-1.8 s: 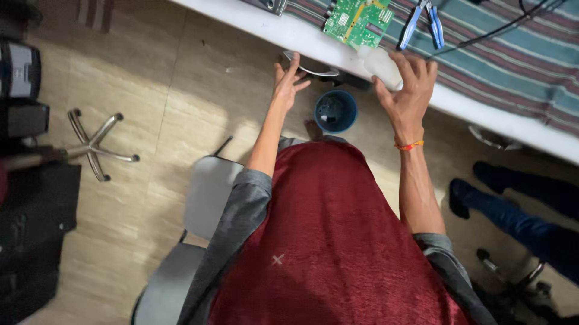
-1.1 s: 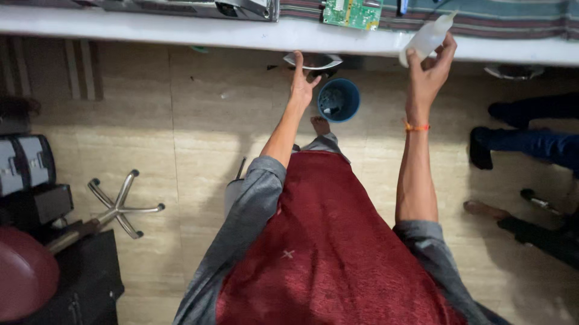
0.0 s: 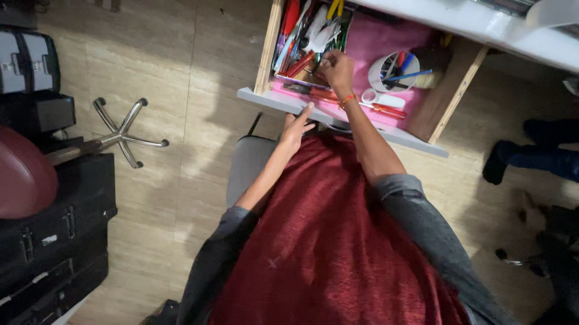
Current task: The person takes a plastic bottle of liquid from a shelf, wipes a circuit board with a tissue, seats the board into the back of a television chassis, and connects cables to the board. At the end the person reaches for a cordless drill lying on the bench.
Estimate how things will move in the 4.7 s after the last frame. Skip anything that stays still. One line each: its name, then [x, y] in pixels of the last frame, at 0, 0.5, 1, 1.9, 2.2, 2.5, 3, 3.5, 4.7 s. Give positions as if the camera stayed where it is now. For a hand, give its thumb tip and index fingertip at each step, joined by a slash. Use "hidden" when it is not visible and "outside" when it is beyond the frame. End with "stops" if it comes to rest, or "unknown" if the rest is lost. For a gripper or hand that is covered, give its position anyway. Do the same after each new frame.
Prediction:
translucent plastic squeeze bottle: [554, 13] [554, 13] [554, 13] [554, 13] [520, 39] [419, 25] outside outside outside
wooden drawer with grey front: [360, 72] [366, 59] [366, 59] [366, 59] [366, 59] hidden hidden hidden hidden
white tissue: [321, 32] [321, 63] [287, 110] outside outside outside stops
white and grey toothbrush: hidden hidden hidden outside [556, 51] [452, 29] [453, 49] [456, 31] [414, 9]
left hand: [313, 101]/[310, 102] [302, 111]/[299, 107] [285, 113]/[287, 106] outside outside [395, 55]/outside [350, 23]/outside [332, 20]/outside outside
right hand: [322, 53]/[321, 48] [323, 62]/[321, 55] [286, 25]/[293, 6] [515, 40]/outside [491, 45]/[524, 49] [404, 45]/[432, 21] [440, 67]/[460, 49] [445, 42]/[460, 26] [418, 19]/[424, 14]

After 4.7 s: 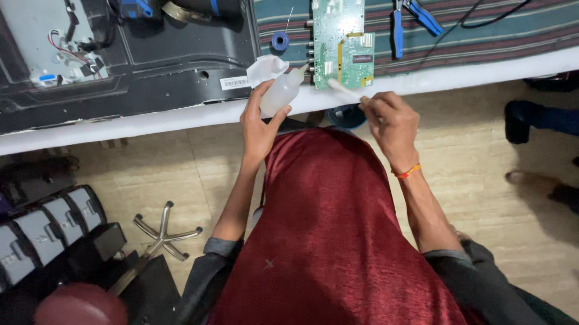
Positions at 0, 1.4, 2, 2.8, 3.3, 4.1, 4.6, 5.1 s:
translucent plastic squeeze bottle: [280, 93] [280, 85] [275, 80] [284, 61] hidden hidden hidden hidden
white tissue: [266, 70] [266, 70] [266, 70] [266, 70] [299, 67] [353, 63] [330, 40] [331, 28]
white and grey toothbrush: [358, 97] [344, 49] [361, 71] [357, 94] hidden hidden hidden hidden
left hand: [289, 108]/[272, 82] [290, 98]/[271, 70] [286, 94]/[267, 68] [295, 82]/[276, 52] unknown
right hand: [365, 102]/[368, 99] [352, 62]/[358, 62] [361, 83]/[365, 82] [361, 100]/[365, 95] unknown

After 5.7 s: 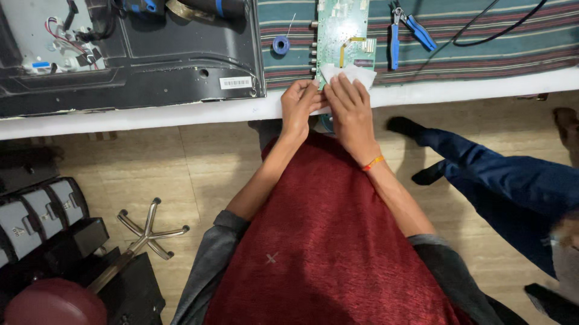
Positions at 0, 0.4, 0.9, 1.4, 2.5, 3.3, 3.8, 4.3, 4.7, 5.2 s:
white tissue: [348, 75] [346, 80] [351, 84] [357, 91] [384, 105] [339, 89] [336, 77] [335, 61] stops
right hand: [338, 105]/[330, 86] [335, 110]/[332, 83] [335, 108]/[334, 87] [360, 105]/[365, 101] [403, 106]/[399, 104] [347, 115]/[350, 106] [325, 98]/[338, 81] [317, 89]/[325, 73] [321, 88]/[329, 77] unknown

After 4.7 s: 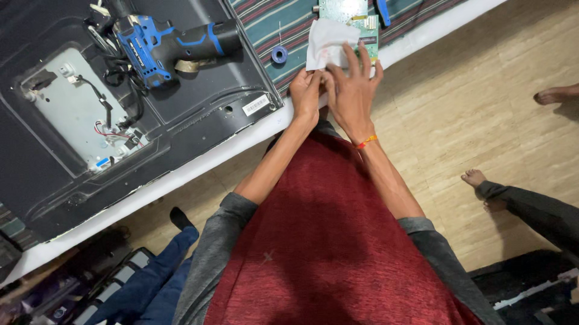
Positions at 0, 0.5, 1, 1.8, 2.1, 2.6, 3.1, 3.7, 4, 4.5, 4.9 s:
white and grey toothbrush: hidden hidden outside [347, 65] [346, 77] [349, 71] [355, 61] [356, 93] [356, 88] [362, 100] [393, 87]

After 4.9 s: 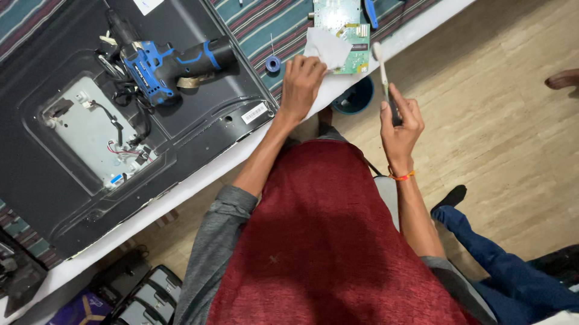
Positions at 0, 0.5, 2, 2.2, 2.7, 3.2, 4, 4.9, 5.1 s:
white tissue: [327, 48] [323, 62] [337, 62] [338, 61] [335, 68] [344, 121] [377, 64] hidden hidden
white and grey toothbrush: [385, 85] [403, 87] [349, 76] [359, 71] [366, 103] [356, 121] hidden hidden hidden
green circuit board: [342, 28] [342, 28] [342, 28] [342, 28] [342, 28] [342, 28] [344, 30] [289, 68] [270, 85]
left hand: [324, 70]/[322, 64] [313, 43]/[312, 43] [318, 71]/[319, 74] [319, 72]/[320, 75] [320, 73]/[319, 71] [343, 121]/[343, 114] [311, 37]/[305, 24] [251, 86]/[239, 68] [236, 101]/[225, 84]
right hand: [386, 103]/[393, 85] [397, 107]/[407, 90] [357, 97]/[351, 81] [361, 95]/[356, 81] [368, 112]/[367, 100] [356, 127]/[355, 114] [392, 47]/[386, 44] [335, 63]/[318, 44] [320, 75]/[303, 58]

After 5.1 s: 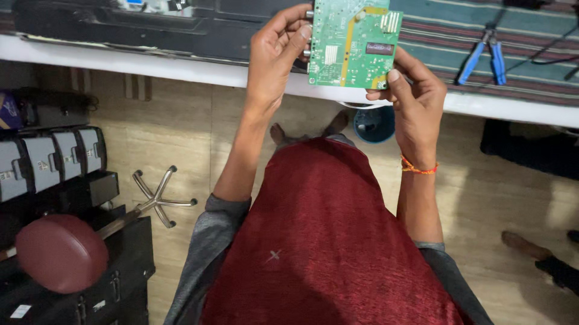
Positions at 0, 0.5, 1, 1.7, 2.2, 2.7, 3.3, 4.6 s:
green circuit board: [354, 38] [284, 50] [250, 58] [190, 67] [171, 71] [168, 96] outside outside
left hand: [308, 30]/[311, 8] [249, 43]/[252, 19] [219, 53]/[220, 29] [173, 70]/[170, 47] [159, 76]/[142, 49] [150, 98]/[148, 79] outside outside
right hand: [391, 71]/[389, 45] [331, 80]/[331, 54] [299, 86]/[301, 61] [249, 91]/[248, 68] [240, 93]/[241, 67] [241, 98]/[245, 88] outside outside

